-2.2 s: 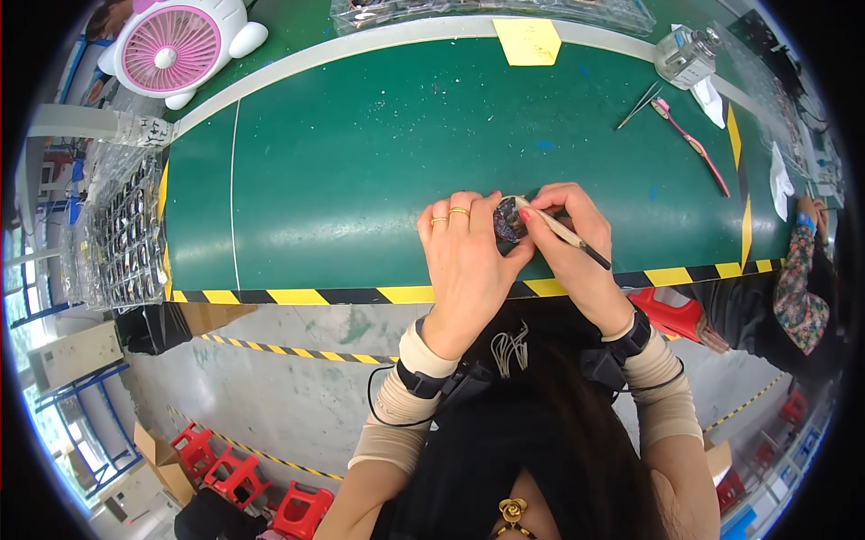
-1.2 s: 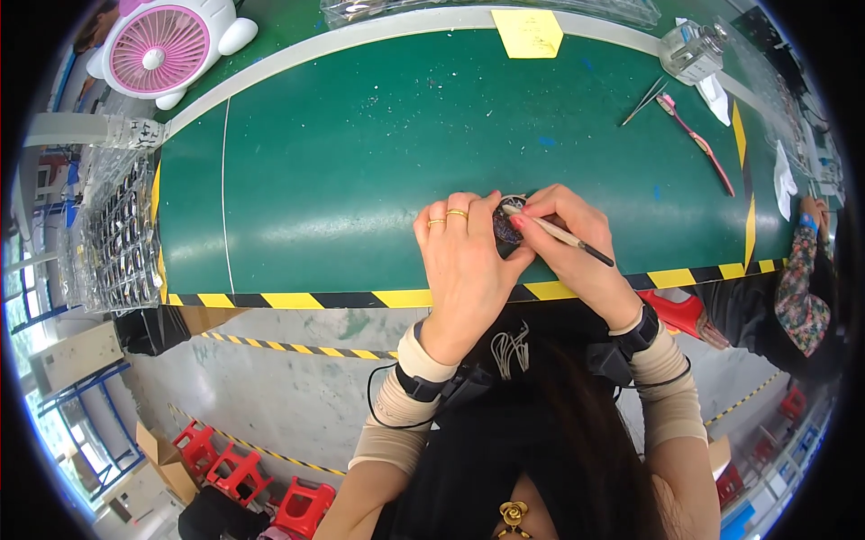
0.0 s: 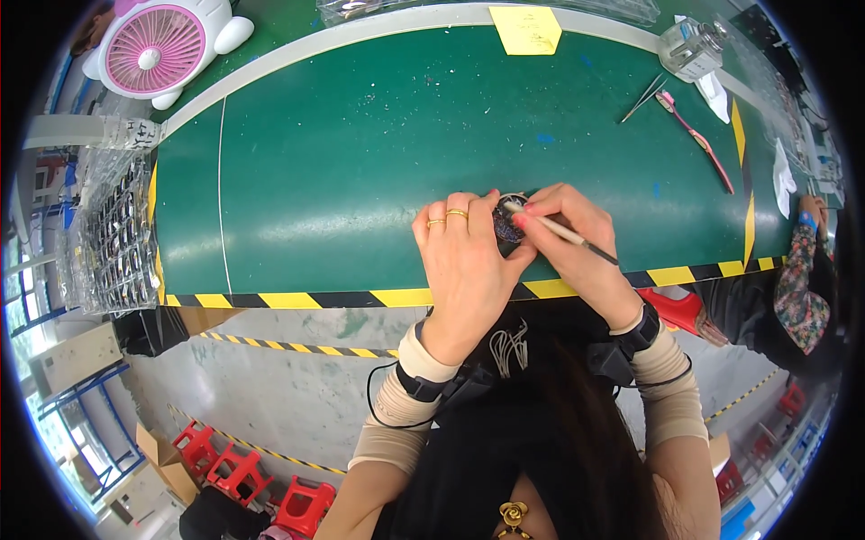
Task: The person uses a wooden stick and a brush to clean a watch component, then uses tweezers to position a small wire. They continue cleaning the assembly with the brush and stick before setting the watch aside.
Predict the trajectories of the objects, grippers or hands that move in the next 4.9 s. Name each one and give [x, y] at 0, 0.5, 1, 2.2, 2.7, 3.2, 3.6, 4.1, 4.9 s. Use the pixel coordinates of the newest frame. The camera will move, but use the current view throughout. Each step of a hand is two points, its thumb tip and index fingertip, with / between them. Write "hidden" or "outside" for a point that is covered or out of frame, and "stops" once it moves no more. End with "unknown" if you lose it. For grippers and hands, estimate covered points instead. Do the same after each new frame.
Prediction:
round open watch assembly with attached battery: [511, 217] [513, 218] [521, 234] [526, 221] stops
wooden stick with black end: [564, 234] [567, 233] [575, 243] stops
left hand: [516, 233]/[493, 193] [518, 233]/[491, 193] [520, 263]/[524, 187] [529, 241]/[530, 171] [531, 235]/[531, 169] stops
right hand: [524, 216]/[533, 211] [527, 216]/[536, 209] [535, 233]/[542, 222] [533, 237]/[536, 228] [533, 229]/[539, 220] stops

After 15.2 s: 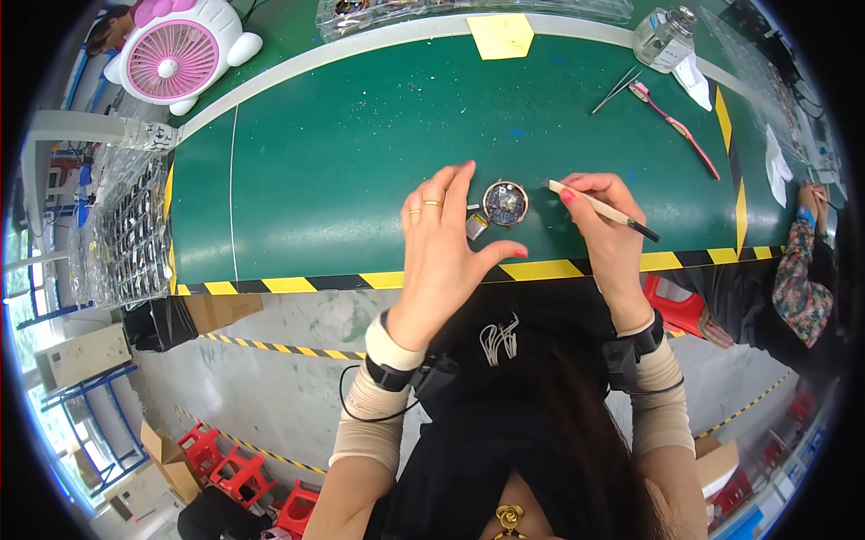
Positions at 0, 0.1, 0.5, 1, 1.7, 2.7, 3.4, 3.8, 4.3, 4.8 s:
wooden stick with black end: [604, 211] [597, 211] [546, 214] [554, 212] [560, 216] [543, 237] [542, 239] [539, 239] [542, 237] [542, 233]
left hand: [509, 239]/[482, 164] [510, 232]/[478, 167] [509, 226]/[491, 182] [506, 227]/[492, 181] stops
right hand: [560, 195]/[566, 184] [555, 197]/[561, 186] [515, 204]/[518, 195] [514, 203]/[517, 195] [524, 210]/[526, 195] [529, 229]/[520, 203] stops

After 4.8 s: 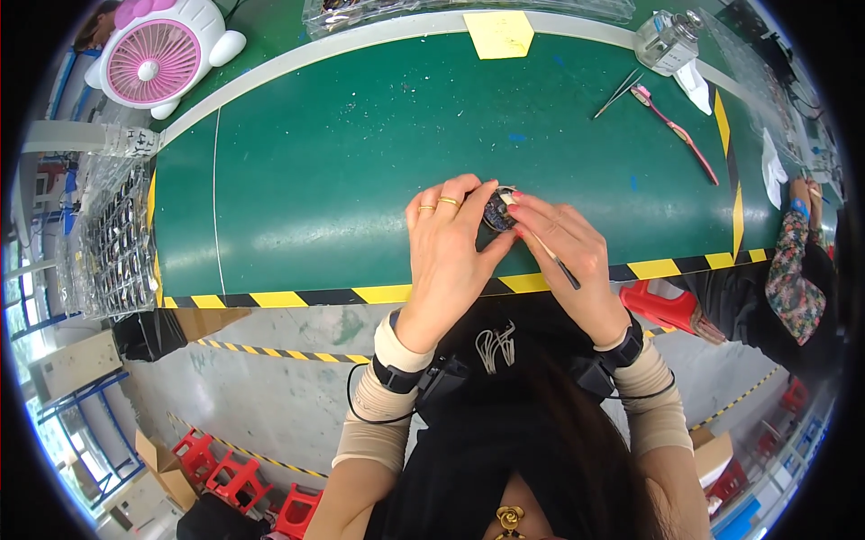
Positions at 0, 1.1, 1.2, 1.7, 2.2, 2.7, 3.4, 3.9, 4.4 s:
round open watch assembly with attached battery: [501, 209] [501, 209] [500, 209] [501, 210] [491, 202] [489, 195] [497, 196] stops
wooden stick with black end: [541, 242] [546, 235] [549, 235] [547, 238] [599, 224] [555, 204] [558, 218] [561, 217] [560, 212]
left hand: [501, 232]/[493, 184] [501, 234]/[493, 185] [501, 235]/[493, 186] [502, 233]/[491, 184] [492, 238]/[454, 174] [505, 218]/[477, 173] [506, 212]/[485, 176] stops
right hand: [526, 235]/[516, 207] [521, 226]/[517, 204] [524, 225]/[518, 203] [524, 224]/[520, 201] [570, 208]/[561, 186] [521, 197]/[512, 186] [526, 200]/[517, 186] stops

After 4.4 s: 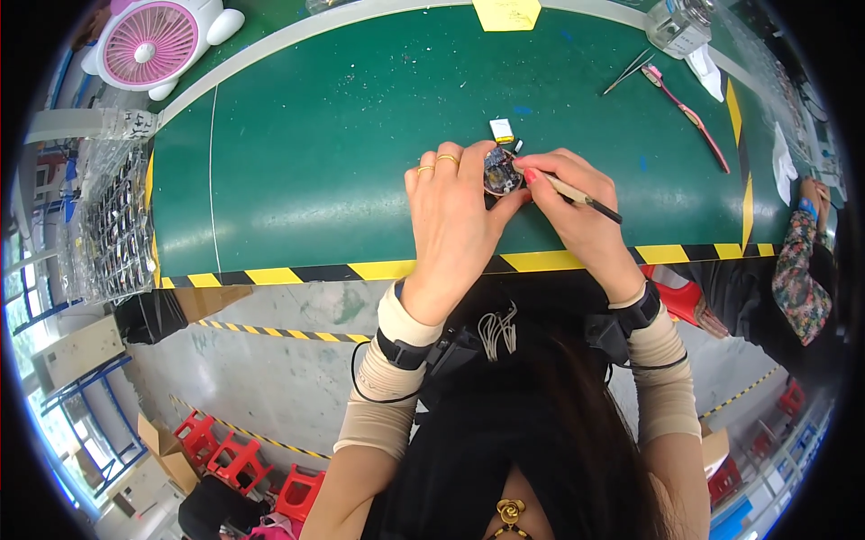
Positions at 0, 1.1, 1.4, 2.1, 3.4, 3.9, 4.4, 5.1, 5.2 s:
round open watch assembly with attached battery: [501, 171] [498, 168] [496, 167] [501, 142] [510, 121] [510, 136] [510, 176] stops
wooden stick with black end: [568, 190] [567, 189] [584, 163] [557, 120] [570, 139] [568, 155] [567, 180] [577, 168] [571, 181]
left hand: [513, 193]/[490, 148] [496, 198]/[492, 137] [498, 187]/[480, 131] [511, 170]/[505, 114] [518, 158]/[496, 105] [516, 168]/[501, 113] [517, 201]/[499, 150] stops
right hand: [534, 175]/[521, 161] [530, 185]/[515, 176] [540, 167]/[525, 155] [516, 139]/[506, 132] [527, 139]/[518, 127] [524, 155]/[519, 141] [524, 180]/[521, 170] stops

